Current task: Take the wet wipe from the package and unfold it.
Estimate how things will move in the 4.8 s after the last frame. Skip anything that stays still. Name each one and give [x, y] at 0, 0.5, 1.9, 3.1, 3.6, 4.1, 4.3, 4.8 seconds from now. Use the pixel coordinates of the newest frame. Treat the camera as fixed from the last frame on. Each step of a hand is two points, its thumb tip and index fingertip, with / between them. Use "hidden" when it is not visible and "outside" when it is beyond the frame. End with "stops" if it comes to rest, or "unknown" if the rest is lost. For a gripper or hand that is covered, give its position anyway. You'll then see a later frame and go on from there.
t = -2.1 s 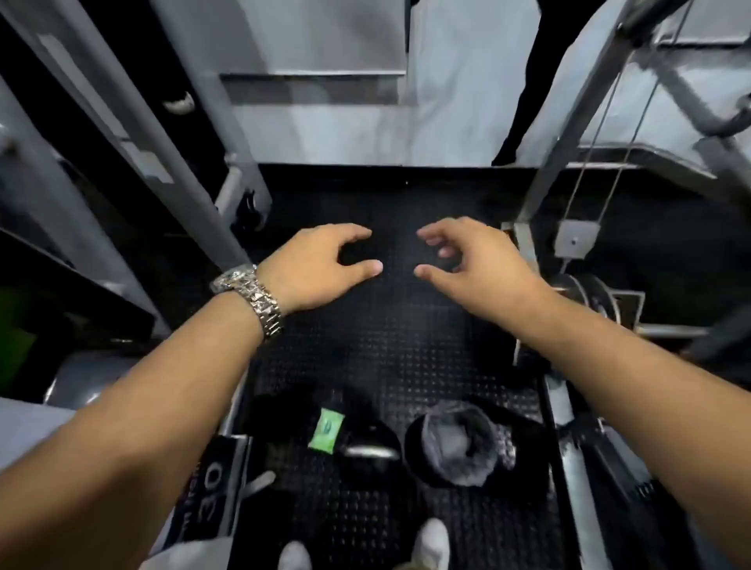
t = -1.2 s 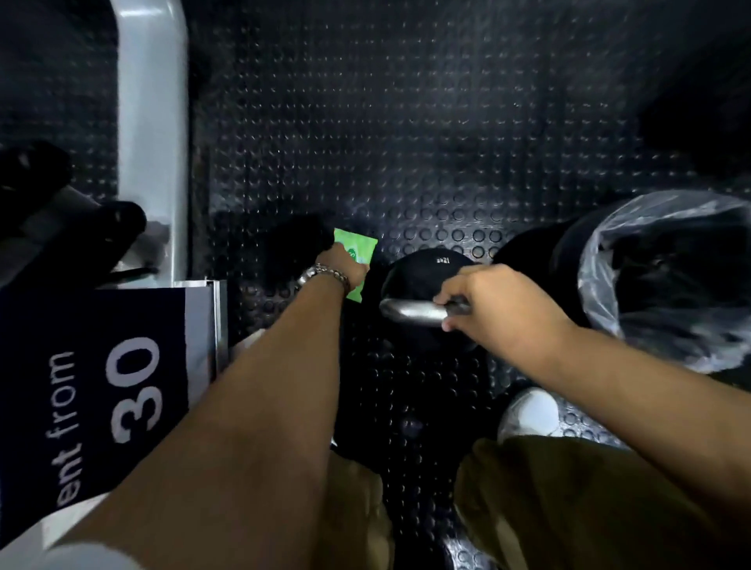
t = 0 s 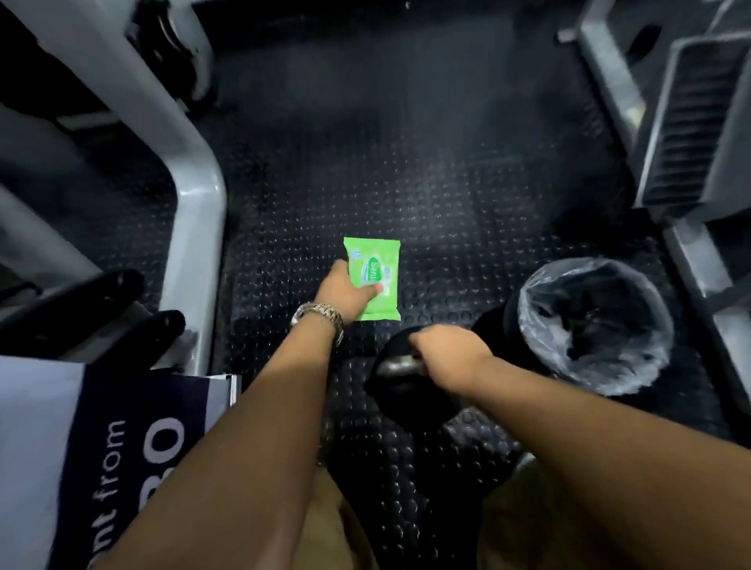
white wet wipe: hidden hidden hidden hidden [416, 316] [436, 312] [424, 305] [448, 363]
left hand: [380, 286]/[357, 274] [383, 369]/[346, 332] [372, 301]/[362, 296] [377, 313]/[369, 299] [368, 310]/[357, 293] [355, 304]/[347, 290] [344, 302]/[336, 287] [388, 324]/[361, 307]
right hand: [433, 355]/[423, 353] [442, 401]/[435, 363] [401, 335]/[413, 324] [403, 346]/[401, 325] [422, 337]/[434, 337] [470, 297]/[460, 293] [475, 288]/[460, 271] [438, 358]/[438, 316]

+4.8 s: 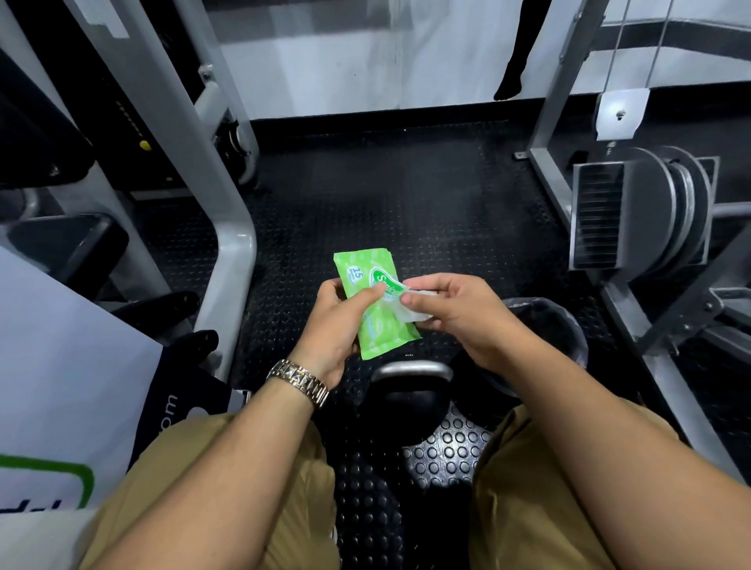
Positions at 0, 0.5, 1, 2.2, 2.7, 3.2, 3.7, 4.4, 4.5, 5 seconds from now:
green wet wipe package: [375, 302] [371, 307] [371, 305] [365, 308] [378, 312] [401, 347] [393, 293] [429, 293] [433, 302] [432, 328]
white wet wipe: [411, 306] [414, 300] [423, 320] [426, 304] [438, 281] [409, 287] [382, 262] [363, 262] [374, 261] [380, 250]
left hand: [381, 286]/[367, 286] [368, 294]/[368, 292] [385, 293]/[372, 288] [382, 298]/[374, 293] [397, 320]/[370, 259] [396, 284]/[411, 295] [379, 255]/[389, 254] [369, 248]/[372, 256] [375, 248]/[381, 256] [380, 242]/[388, 247]
right hand: [405, 299]/[406, 284] [430, 271]/[427, 253] [406, 306]/[417, 311] [455, 246]/[438, 264] [473, 223]/[435, 239] [425, 227]/[406, 246] [404, 267]/[389, 277] [421, 305]/[435, 294] [427, 311]/[442, 299] [433, 333]/[442, 329]

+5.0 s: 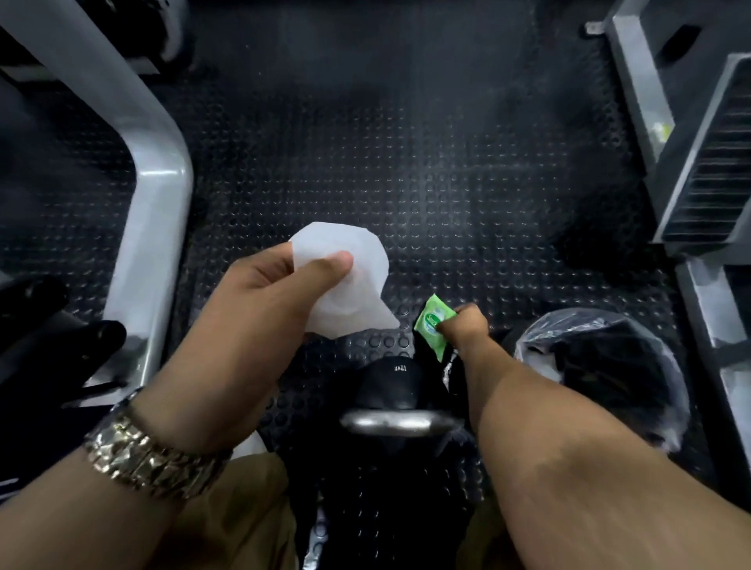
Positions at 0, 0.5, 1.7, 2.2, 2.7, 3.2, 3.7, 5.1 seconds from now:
white wet wipe: [343, 280] [345, 266] outside hidden [448, 531] outside outside outside
left hand: [341, 262]/[362, 268] [339, 252]/[358, 258] outside unknown
right hand: [436, 327]/[450, 319] [443, 321]/[451, 321] outside/[439, 535] unknown

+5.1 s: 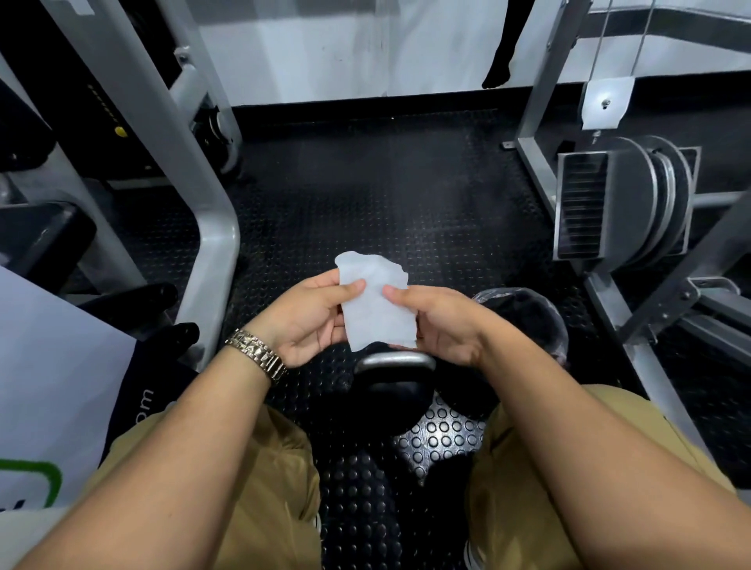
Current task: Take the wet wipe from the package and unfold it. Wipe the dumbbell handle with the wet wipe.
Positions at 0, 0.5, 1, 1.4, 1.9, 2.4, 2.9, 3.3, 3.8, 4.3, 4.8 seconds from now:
white wet wipe: [377, 301] [389, 306] [375, 309] [353, 336] [356, 370] [355, 367] [355, 366] [354, 367] [354, 361] stops
left hand: [365, 286]/[381, 278] [346, 303]/[378, 295] [361, 307]/[365, 313] [346, 327]/[352, 330] [356, 340]/[372, 368] [342, 332]/[360, 364] [356, 324]/[374, 372] [360, 323]/[380, 372] [359, 318]/[373, 371] [364, 306]/[367, 368] [362, 307]/[363, 371]
right hand: [383, 298]/[376, 308] [410, 283]/[392, 283] [383, 305]/[386, 289] [395, 340]/[396, 330] [379, 404]/[381, 360] [377, 407]/[380, 359] [380, 411]/[382, 361] stops

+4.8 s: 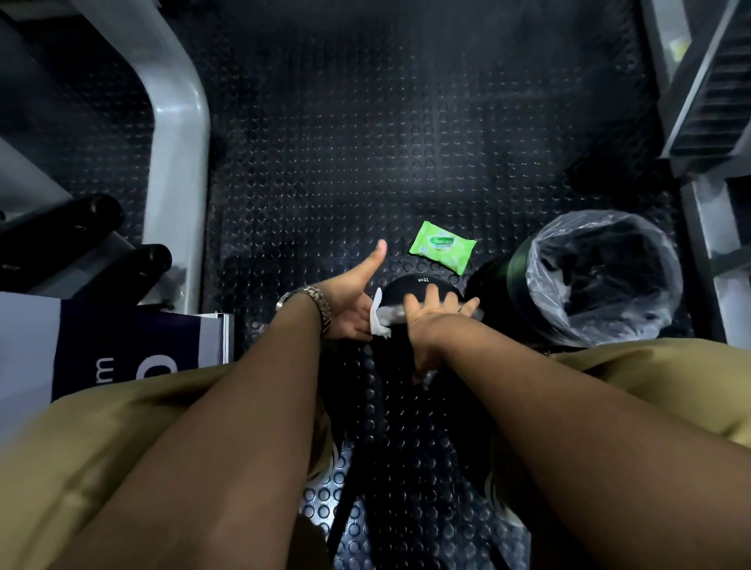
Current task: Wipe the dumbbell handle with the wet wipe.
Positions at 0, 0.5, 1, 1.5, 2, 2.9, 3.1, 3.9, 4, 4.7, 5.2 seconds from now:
left hand: [390, 249]/[387, 326] [409, 259]/[401, 316] [401, 262]/[412, 317] [402, 258]/[399, 312] [414, 254]/[403, 312] [409, 260]/[408, 317] [412, 249]/[409, 307] [408, 260]/[417, 312] [406, 258]/[417, 311] [397, 252]/[407, 319] [396, 257]/[414, 320]

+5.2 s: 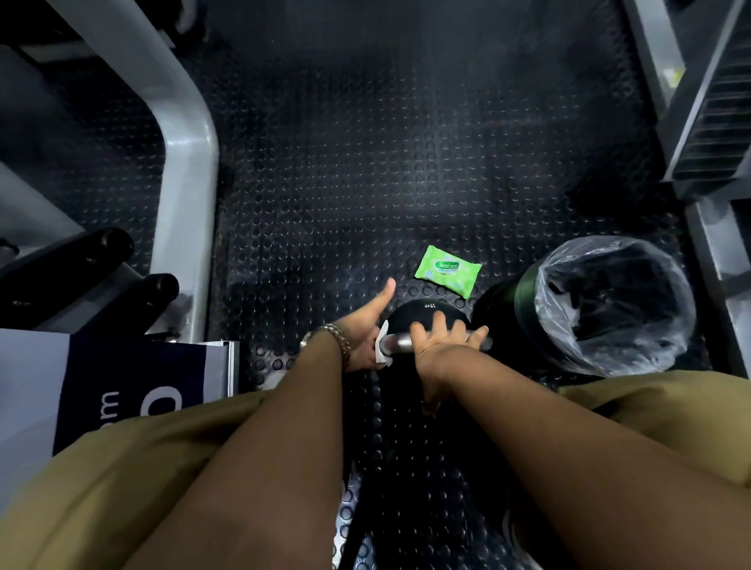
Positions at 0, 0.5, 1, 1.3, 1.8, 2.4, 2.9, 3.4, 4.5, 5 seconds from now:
left hand: [403, 285]/[421, 349] [398, 285]/[421, 333] [399, 288]/[423, 336] [381, 271]/[407, 349] [383, 269]/[408, 352] [407, 279]/[423, 343] [393, 271]/[414, 347] [396, 278]/[417, 345] [408, 283]/[422, 340] [417, 283]/[422, 334]
right hand: [432, 416]/[421, 332] [430, 415]/[420, 335] [429, 413]/[420, 336] [428, 414]/[419, 333] [427, 414]/[419, 332] [408, 405]/[416, 320] [406, 404]/[417, 337] [396, 395]/[415, 335] [397, 389]/[415, 333] [395, 388]/[415, 331]

